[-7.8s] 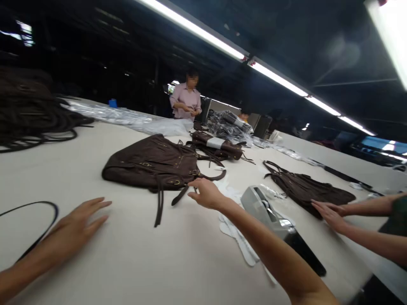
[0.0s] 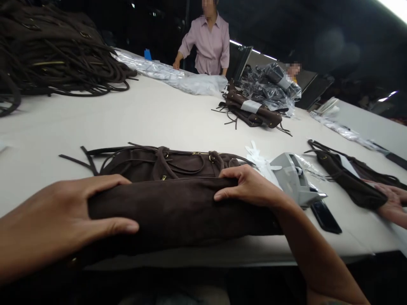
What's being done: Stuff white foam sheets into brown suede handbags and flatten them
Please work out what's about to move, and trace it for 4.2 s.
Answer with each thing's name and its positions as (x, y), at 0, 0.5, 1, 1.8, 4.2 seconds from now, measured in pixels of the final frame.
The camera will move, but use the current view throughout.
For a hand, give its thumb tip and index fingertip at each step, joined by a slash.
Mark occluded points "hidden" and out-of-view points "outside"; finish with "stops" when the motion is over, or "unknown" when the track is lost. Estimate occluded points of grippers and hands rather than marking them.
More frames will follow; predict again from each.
brown suede handbag: (178, 202) (164, 190) (181, 190) (176, 185) (173, 176)
right hand: (214, 198)/(222, 193) (224, 207)/(226, 205) (233, 210)/(231, 216) (220, 236)/(220, 199) (214, 189)/(225, 169)

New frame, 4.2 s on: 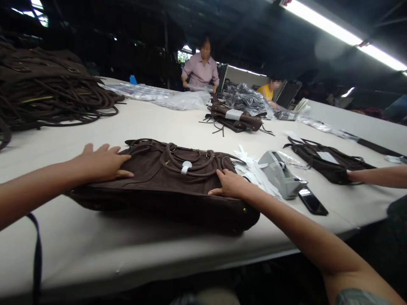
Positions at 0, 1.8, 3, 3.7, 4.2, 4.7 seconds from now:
brown suede handbag: (170, 186) (150, 202) (167, 203) (167, 184) (184, 177) (179, 176)
right hand: (209, 192)/(217, 173) (226, 172)/(230, 176) (206, 171)/(205, 148) (213, 146)/(209, 137) (219, 163)/(218, 154) (216, 179)/(217, 173)

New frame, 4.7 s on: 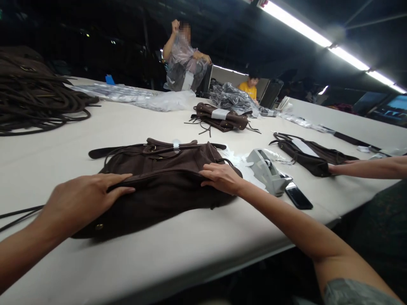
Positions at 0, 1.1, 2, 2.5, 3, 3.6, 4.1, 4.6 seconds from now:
brown suede handbag: (159, 185) (164, 176) (160, 173) (137, 85) (148, 186) (151, 188) (154, 186) (157, 182)
right hand: (200, 184)/(202, 178) (228, 182)/(224, 182) (225, 177)/(215, 167) (239, 60)/(248, 56) (216, 201)/(203, 189) (216, 206)/(188, 203) (212, 206)/(188, 203) (208, 204)/(190, 200)

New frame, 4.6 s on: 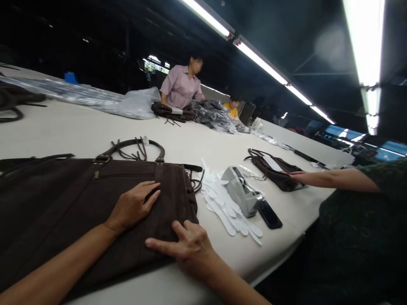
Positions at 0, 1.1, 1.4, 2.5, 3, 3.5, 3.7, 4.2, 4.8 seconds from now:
brown suede handbag: (102, 216) (121, 216) (123, 213) (131, 203) (141, 208) (140, 215) (136, 217) (146, 217) (145, 213)
left hand: (161, 183)/(164, 176) (177, 222)/(186, 203) (174, 213)/(179, 195) (177, 226)/(191, 209) (178, 230)/(194, 216) (182, 244)/(198, 224) (183, 245)/(198, 219) (180, 235)/(195, 212) (180, 232)/(197, 215)
right hand: (175, 237)/(149, 236) (207, 238)/(202, 225) (186, 208)/(178, 195) (193, 178)/(191, 180) (191, 173)/(190, 188) unknown

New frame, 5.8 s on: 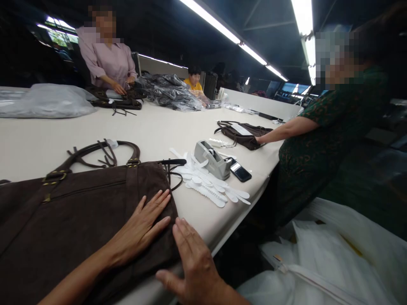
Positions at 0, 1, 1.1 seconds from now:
brown suede handbag: (83, 229) (49, 238) (49, 238)
left hand: (165, 220)/(171, 196) (161, 206)/(169, 195) (156, 209)/(170, 197)
right hand: (158, 276)/(173, 225) (153, 179)/(145, 165) (142, 177)/(138, 163)

